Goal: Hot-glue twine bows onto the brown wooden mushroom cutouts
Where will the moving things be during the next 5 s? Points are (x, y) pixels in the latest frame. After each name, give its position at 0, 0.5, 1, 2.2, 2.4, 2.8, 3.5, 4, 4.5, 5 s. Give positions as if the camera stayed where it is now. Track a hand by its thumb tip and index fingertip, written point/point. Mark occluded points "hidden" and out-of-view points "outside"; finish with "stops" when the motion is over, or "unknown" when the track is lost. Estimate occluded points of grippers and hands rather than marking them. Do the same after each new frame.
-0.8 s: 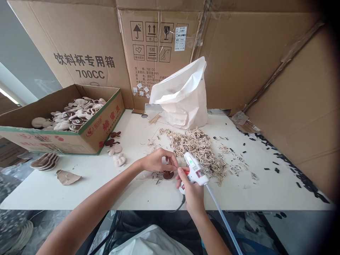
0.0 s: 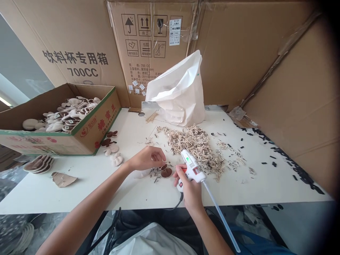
brown wooden cutout: (166, 171) (166, 171) (166, 171) (166, 171) (166, 171) (166, 171) (167, 175) (169, 168) (172, 164) (172, 162)
cream wooden outline piece: (165, 167) (165, 169) (166, 170) (165, 170) (165, 170) (165, 170) (167, 173) (169, 167) (172, 162) (172, 160)
left hand: (165, 164)/(165, 162) (164, 167)/(165, 166) (163, 168)/(165, 166) (164, 166)/(163, 163) (165, 167)/(162, 164) (164, 167)/(162, 165) (167, 176)/(170, 164) (168, 169)/(170, 157) (171, 165)/(171, 157) (174, 161)/(173, 164)

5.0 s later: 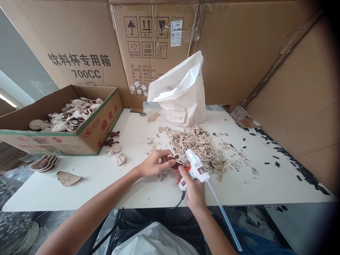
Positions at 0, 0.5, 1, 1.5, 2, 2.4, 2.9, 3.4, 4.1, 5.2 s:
brown wooden cutout: (175, 161) (174, 162) (176, 163) (180, 161) (182, 160) (181, 160) (181, 160) (181, 162) (182, 161) (167, 142)
cream wooden outline piece: (175, 160) (174, 160) (176, 162) (180, 160) (182, 159) (182, 159) (182, 159) (181, 161) (183, 160) (167, 142)
left hand: (176, 161)/(175, 164) (175, 159)/(172, 162) (177, 161)/(174, 165) (181, 170)/(182, 170) (174, 157)/(172, 160) (163, 144)/(163, 160) (169, 160)/(175, 158) (177, 165)/(174, 169) (170, 150)/(165, 161) (166, 145)/(163, 145)
right hand: (180, 165)/(181, 165) (180, 165)/(181, 165) (179, 166)/(180, 165) (183, 163)/(186, 164) (185, 163)/(188, 165) (184, 163)/(188, 166) (184, 163)/(187, 166) (182, 164)/(185, 165) (183, 163)/(185, 168) (183, 166)/(177, 174)

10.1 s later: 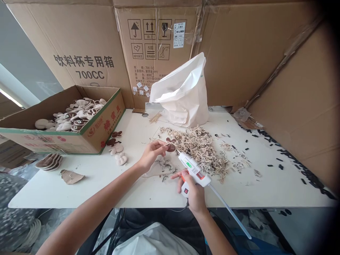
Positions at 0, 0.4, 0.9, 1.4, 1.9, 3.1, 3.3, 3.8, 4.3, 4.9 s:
white hot glue gun: (193, 170) (193, 170) (192, 170) (189, 170) (190, 170) (200, 168) stops
brown wooden cutout: (171, 147) (171, 147) (171, 148) (170, 148) (169, 146) (178, 167) stops
cream wooden outline piece: (171, 145) (171, 145) (172, 146) (171, 146) (170, 145) (179, 167) stops
left hand: (168, 146)/(167, 147) (168, 147)/(167, 147) (168, 147)/(167, 148) (168, 146)/(167, 148) (167, 144)/(166, 147) (176, 162)/(176, 159) (167, 145)/(166, 147) (162, 147)/(162, 149) (167, 153)/(172, 153) (167, 151)/(166, 155)
right hand: (183, 170)/(177, 179) (183, 169)/(180, 175) (182, 169)/(178, 176) (181, 170)/(178, 177) (181, 169)/(178, 176) (184, 165)/(186, 168) stops

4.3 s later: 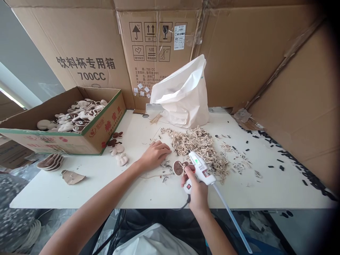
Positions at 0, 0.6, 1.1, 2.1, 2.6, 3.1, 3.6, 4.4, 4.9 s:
tiny cream wooden ornament: hidden hidden (170, 151) (176, 163) (176, 162) (176, 163) (176, 163) (175, 168) (175, 170)
left hand: (168, 153)/(172, 153) (167, 151)/(167, 155) (170, 148)/(170, 150) (177, 164)/(177, 163) (175, 162)/(177, 162) (175, 162)/(181, 163) (175, 163)/(179, 162) (174, 168)/(175, 167) (173, 168)/(175, 167)

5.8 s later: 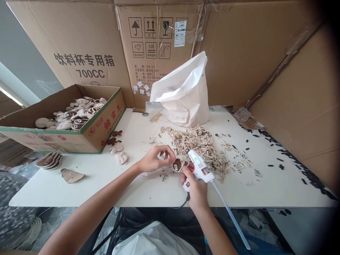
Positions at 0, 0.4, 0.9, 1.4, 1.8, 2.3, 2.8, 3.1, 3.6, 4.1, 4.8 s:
left hand: (175, 159)/(175, 159) (173, 150)/(169, 156) (176, 162)/(174, 167) (177, 166)/(172, 170) (177, 167)/(172, 170) (178, 166)/(172, 168) (179, 163)/(172, 169) (179, 164)/(170, 169) (180, 165)/(171, 170) (178, 156)/(174, 168) (180, 160)/(172, 167)

